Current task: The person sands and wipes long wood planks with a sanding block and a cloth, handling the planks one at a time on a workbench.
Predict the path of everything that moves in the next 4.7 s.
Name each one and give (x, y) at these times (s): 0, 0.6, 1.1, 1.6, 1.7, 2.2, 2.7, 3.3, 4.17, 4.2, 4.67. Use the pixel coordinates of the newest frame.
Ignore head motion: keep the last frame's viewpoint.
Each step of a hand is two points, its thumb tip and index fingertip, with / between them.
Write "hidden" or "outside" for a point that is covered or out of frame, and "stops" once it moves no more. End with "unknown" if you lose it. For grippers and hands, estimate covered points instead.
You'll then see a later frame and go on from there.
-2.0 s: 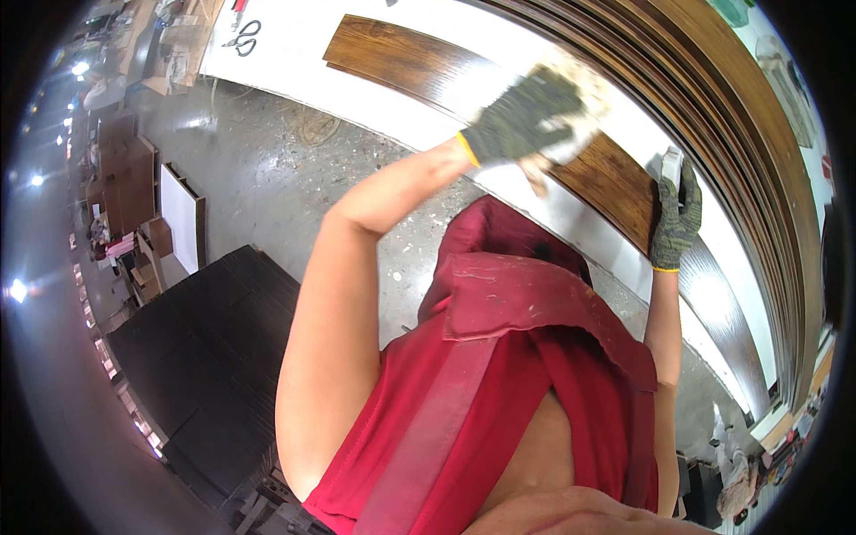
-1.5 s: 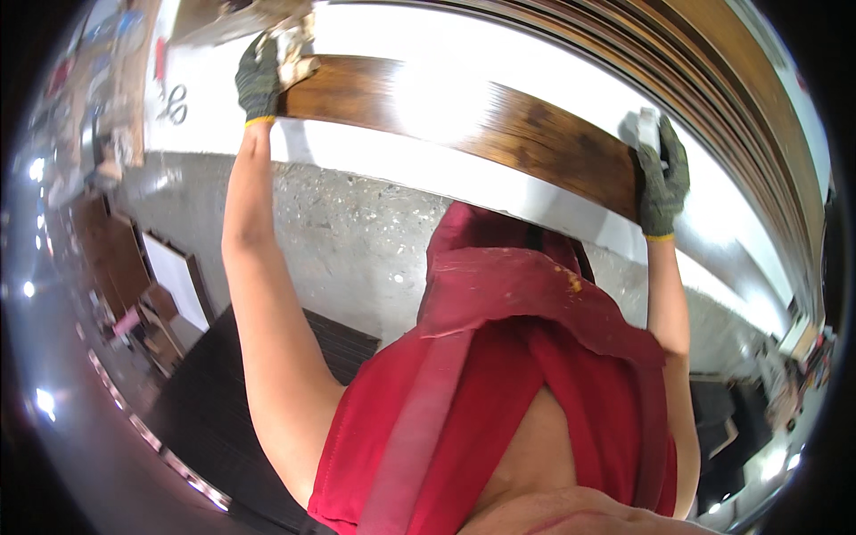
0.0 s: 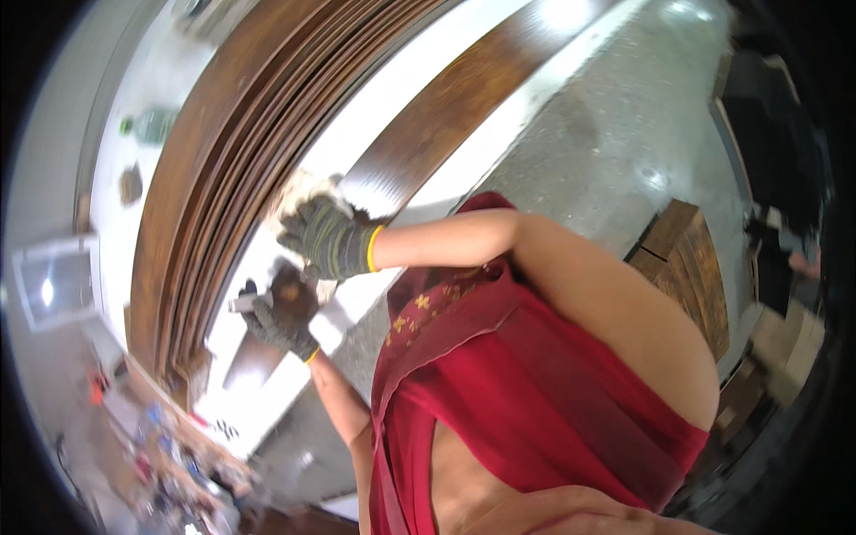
stained cream cloth: (305, 201) (477, 25) (396, 81) outside outside outside outside outside outside outside outside
sanding block: (249, 305) (264, 273) (303, 221) (287, 226) (332, 184) (423, 82) (468, 41) (523, 5) stops
left hand: (260, 296)/(249, 287) (271, 271)/(260, 262) (313, 224)/(294, 203) (305, 216)/(283, 209) (345, 175)/(317, 169) (437, 86)/(413, 76) (483, 37)/(449, 35) (540, 9)/outside stops
right hand: (297, 270)/(283, 242) (436, 68)/(459, 27) (398, 139)/(396, 96) outside (527, 4)/outside (537, 15)/outside outside outside outside outside outside

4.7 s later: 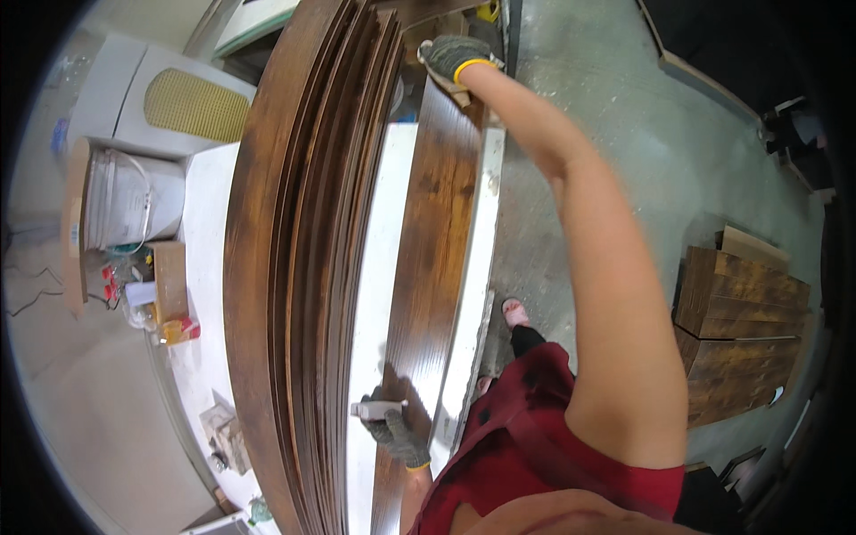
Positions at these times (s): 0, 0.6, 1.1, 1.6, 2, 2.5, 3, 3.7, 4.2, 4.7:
stained cream cloth: (452, 83) (468, 95) (447, 320) (456, 140) (458, 215) (459, 306) (445, 408) (403, 446) (418, 417) (404, 505)
sanding block: (377, 409) (375, 403) (367, 399) (371, 409) (370, 409) (367, 447) (363, 474) (365, 515) (359, 529) (356, 533)
left hand: (389, 409)/(368, 397) (387, 402)/(371, 393) (388, 395)/(362, 384) (379, 413)/(362, 392) (376, 413)/(360, 396) (374, 452)/(356, 433) (371, 480)/(357, 464) (372, 519)/(359, 505) (363, 530)/(357, 525) outside/(354, 526)
right hand: (447, 85)/(441, 63) (434, 63)/(434, 62) (400, 384)/(384, 366) (439, 141)/(430, 117) (445, 101)/(450, 92) (437, 359)/(421, 348) (414, 448)/(401, 443) (401, 443)/(389, 435) (407, 413)/(389, 407) (394, 520)/(372, 510)

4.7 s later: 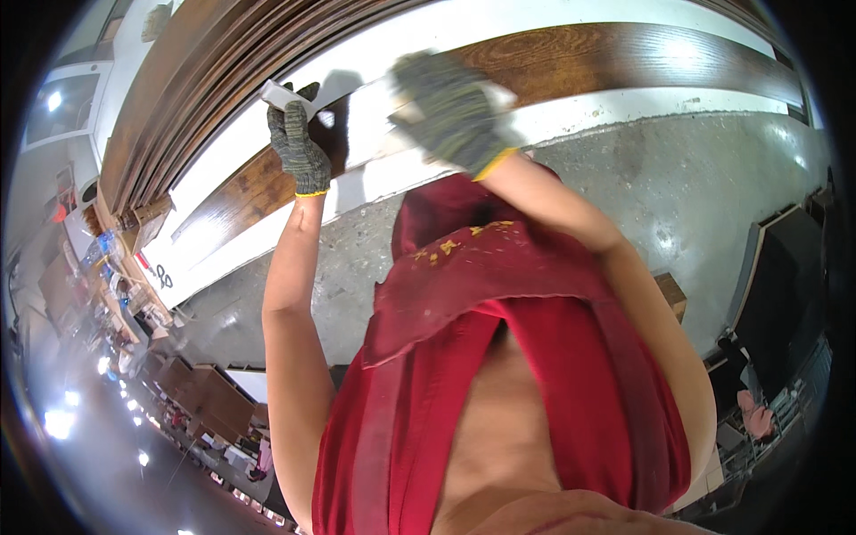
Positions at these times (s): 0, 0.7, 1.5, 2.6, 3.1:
stained cream cloth: (461, 107) (588, 102) (548, 184) (559, 162) (546, 157)
sanding block: (288, 99) (323, 105) (567, 109) (586, 99) (569, 85)
long brown wood plank: (388, 114) (388, 114) (528, 49) (476, 25) (472, 16)
left hand: (293, 108)/(292, 90) (328, 118)/(320, 82) (517, 124)/(507, 33) (437, 69)/(437, 37) (437, 19)/(425, 10)
right hand: (393, 119)/(398, 69) (606, 105)/(615, 67) (566, 145)/(563, 107) (580, 129)/(581, 95) (568, 128)/(555, 83)

